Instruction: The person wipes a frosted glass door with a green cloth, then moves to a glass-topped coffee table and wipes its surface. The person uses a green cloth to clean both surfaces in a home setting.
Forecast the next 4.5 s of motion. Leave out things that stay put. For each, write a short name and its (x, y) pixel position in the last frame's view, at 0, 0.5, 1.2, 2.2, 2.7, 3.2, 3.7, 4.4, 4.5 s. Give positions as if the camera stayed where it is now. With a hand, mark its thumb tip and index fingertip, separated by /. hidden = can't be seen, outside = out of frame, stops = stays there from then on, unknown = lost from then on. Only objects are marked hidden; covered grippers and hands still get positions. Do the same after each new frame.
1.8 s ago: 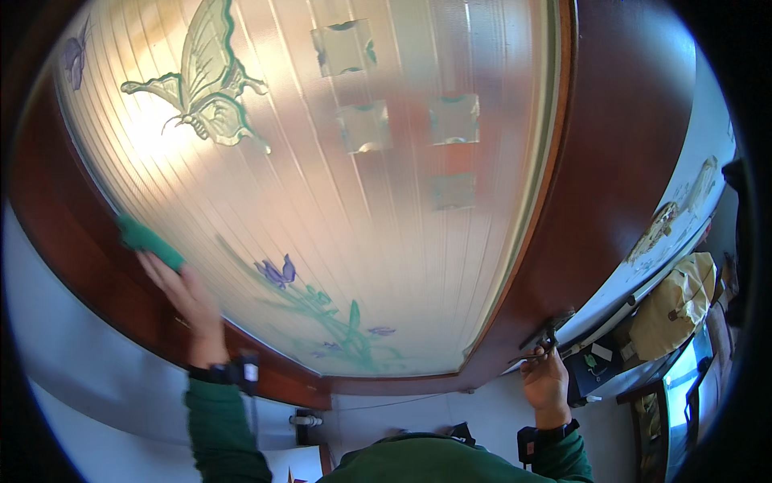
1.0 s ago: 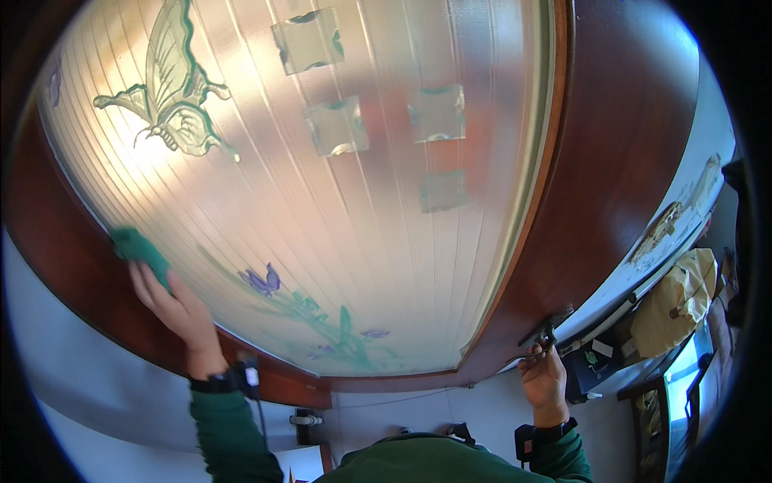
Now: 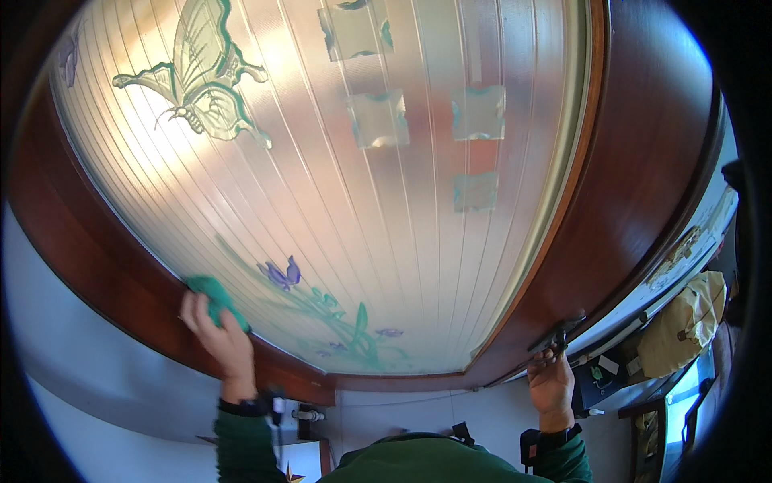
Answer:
green cleaning cloth: (215, 298) (266, 315) (350, 312) (467, 309) (427, 364) (413, 397) (425, 403) (373, 440) (366, 439)
wooden door with frosted glass panel: (364, 217) (361, 216) (358, 215) (352, 214) (350, 210) (351, 209) (343, 193) stops
left hand: (217, 308)/(201, 289) (277, 327)/(271, 312) (347, 322)/(353, 315) (470, 329)/(474, 319) (417, 376)/(427, 368) (402, 402)/(408, 385) (415, 406)/(422, 390) (367, 444)/(371, 429) (357, 443)/(361, 428)
right hand: (566, 349)/(555, 348) (565, 350)/(555, 348) (562, 352)/(553, 348) (561, 349)/(552, 347) (558, 346)/(550, 344) (558, 347)/(549, 344) (557, 361)/(549, 360) (428, 417)/(421, 415) (410, 420)/(406, 417)

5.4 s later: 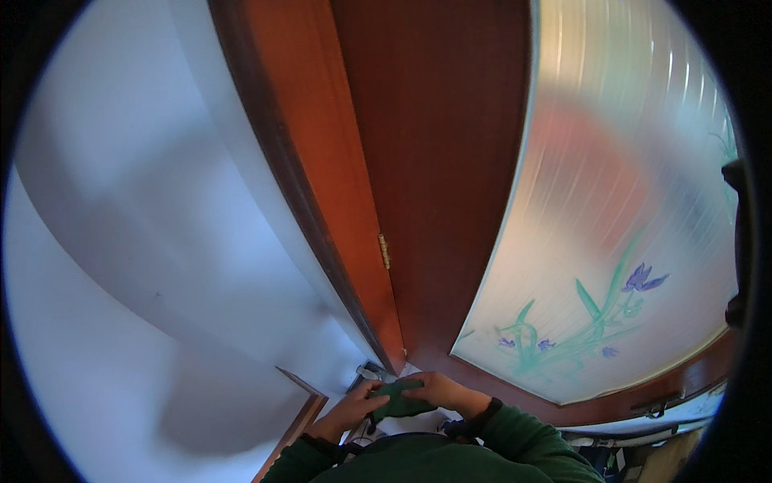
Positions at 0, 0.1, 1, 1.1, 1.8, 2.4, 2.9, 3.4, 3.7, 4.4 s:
green cleaning cloth: (401, 398) (398, 396) (438, 44) (440, 61) (361, 79) (416, 273) (427, 54) (424, 292) (322, 46) (362, 264)
left hand: (388, 394)/(387, 388) (384, 401)/(380, 389) (362, 386)/(364, 383) (361, 387)/(362, 384) (363, 391)/(365, 390) (360, 397)/(362, 395) (365, 398)/(368, 396) (366, 401)/(366, 399) (367, 402)/(368, 400) (356, 405)/(356, 403)
right hand: (401, 395)/(400, 383) (402, 393)/(401, 385) (477, 72)/(438, 36) (466, 93)/(438, 62) (396, 94)/(390, 85) (410, 300)/(405, 283) (457, 93)/(445, 64) (432, 314)/(427, 304) (366, 75)/(342, 31) (373, 297)/(371, 252)

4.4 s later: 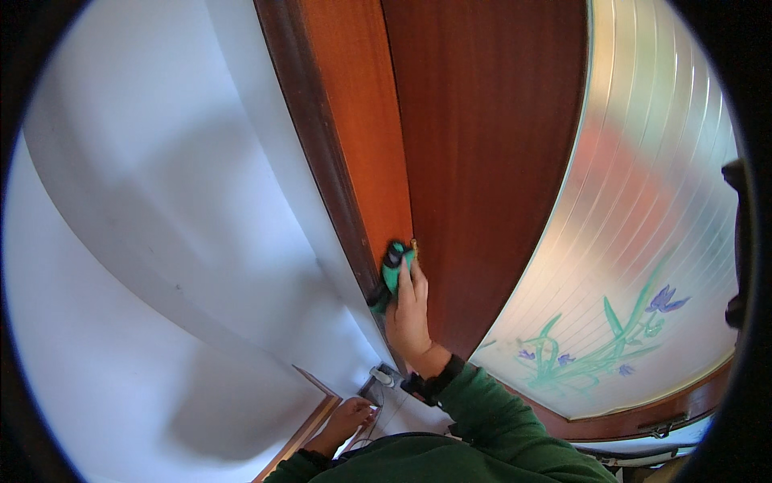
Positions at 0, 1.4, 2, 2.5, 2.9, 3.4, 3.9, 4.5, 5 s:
green cleaning cloth: (393, 268) (367, 118) outside (300, 70) (337, 163) (366, 235) (371, 208) (387, 254) (410, 321)
left hand: (371, 408)/(371, 406) (358, 409)/(358, 407) (355, 407)/(356, 405) (356, 408)/(356, 406) (356, 411)/(355, 406) (355, 417)/(357, 414) (355, 429)/(356, 426) (358, 432)/(356, 430) (356, 434)/(356, 433)
right hand: (401, 302)/(403, 256) (354, 162)/(379, 106) outside (331, 102)/(297, 62) outside (352, 271)/(338, 245) (375, 250)/(356, 231) (373, 280)/(399, 242) (400, 328)/(419, 307)

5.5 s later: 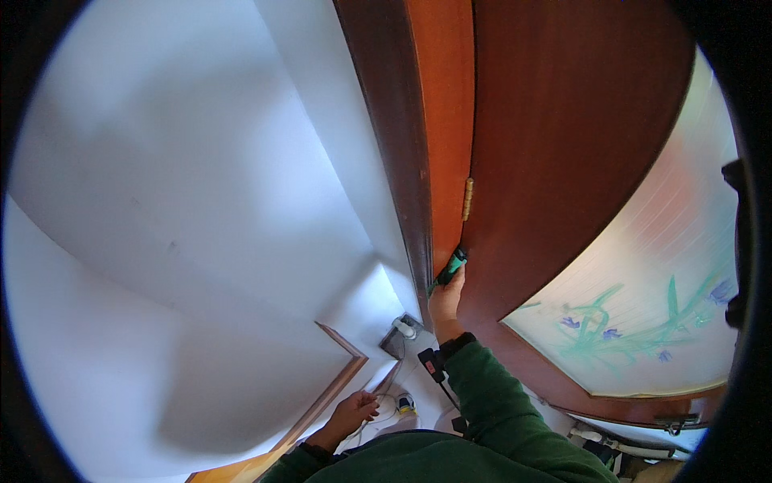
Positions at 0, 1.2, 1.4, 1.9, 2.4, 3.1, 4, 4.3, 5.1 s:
green cleaning cloth: (451, 267) (424, 322) (404, 264) (440, 296) (446, 337) (509, 312) (532, 352) (469, 402) (521, 425)
left hand: (377, 403)/(375, 401) (385, 410)/(384, 407) (389, 409)/(388, 407) (384, 414)/(384, 410) (393, 410)/(393, 407) (403, 406)/(402, 403) (408, 412)/(406, 408) (417, 403)/(415, 398) (492, 411)/(493, 407)
right hand: (438, 283)/(458, 259) (424, 323)/(429, 306) (430, 284)/(412, 262) (426, 317)/(424, 305) (453, 338)/(450, 328) (489, 326)/(491, 320) (506, 363)/(509, 361) (478, 408)/(476, 402) (522, 434)/(530, 417)

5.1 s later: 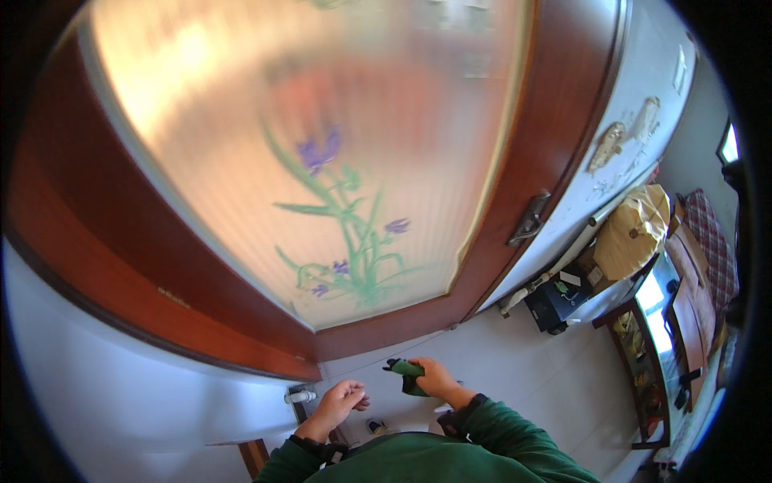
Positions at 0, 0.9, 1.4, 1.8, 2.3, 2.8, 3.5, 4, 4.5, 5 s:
green cleaning cloth: (408, 373) (502, 273) outside (536, 166) (565, 96) (531, 189) (542, 241) (600, 75) (537, 229) (562, 176)
left hand: (361, 392)/(364, 387) (503, 280)/(498, 263) outside (529, 180)/(537, 167) (549, 107)/(560, 95) (541, 205)/(546, 193) (518, 278)/(524, 235) (479, 313)/(485, 287) (474, 323)/(479, 301) (478, 333)/(483, 314)
right hand: (417, 377)/(409, 362) (505, 308)/(515, 268) (508, 252)/(501, 250) (514, 245)/(508, 233) (511, 243)/(509, 234) (509, 247)/(506, 235) (548, 233)/(547, 220) (600, 98)/(607, 76) (527, 236)/(541, 221) (557, 189)/(571, 169)

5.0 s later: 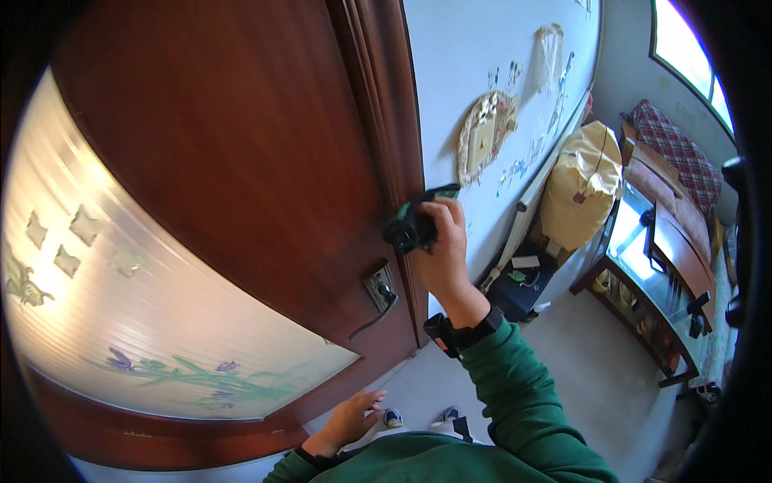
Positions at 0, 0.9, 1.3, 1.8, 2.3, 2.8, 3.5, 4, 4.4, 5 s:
green cleaning cloth: (413, 222) (424, 289) (413, 316) (362, 346) (394, 327) (422, 381) (507, 436) (549, 453) (552, 461) (594, 432)
left hand: (381, 413)/(382, 393) (402, 423)/(407, 409) (397, 428)/(399, 417) (386, 440)/(388, 428) (386, 436)/(388, 428) (387, 414)/(391, 401) (458, 418)/(469, 409) (507, 414)/(517, 405) (531, 414)/(540, 404) (575, 374)/(580, 370)
right hand: (413, 240)/(421, 208) (419, 290)/(433, 277) (412, 313)/(421, 304) (361, 341)/(369, 333) (390, 324)/(396, 318) (424, 377)/(426, 370) (511, 432)/(515, 429) (553, 452)/(555, 449) (556, 459)/(558, 457) (596, 430)/(599, 429)

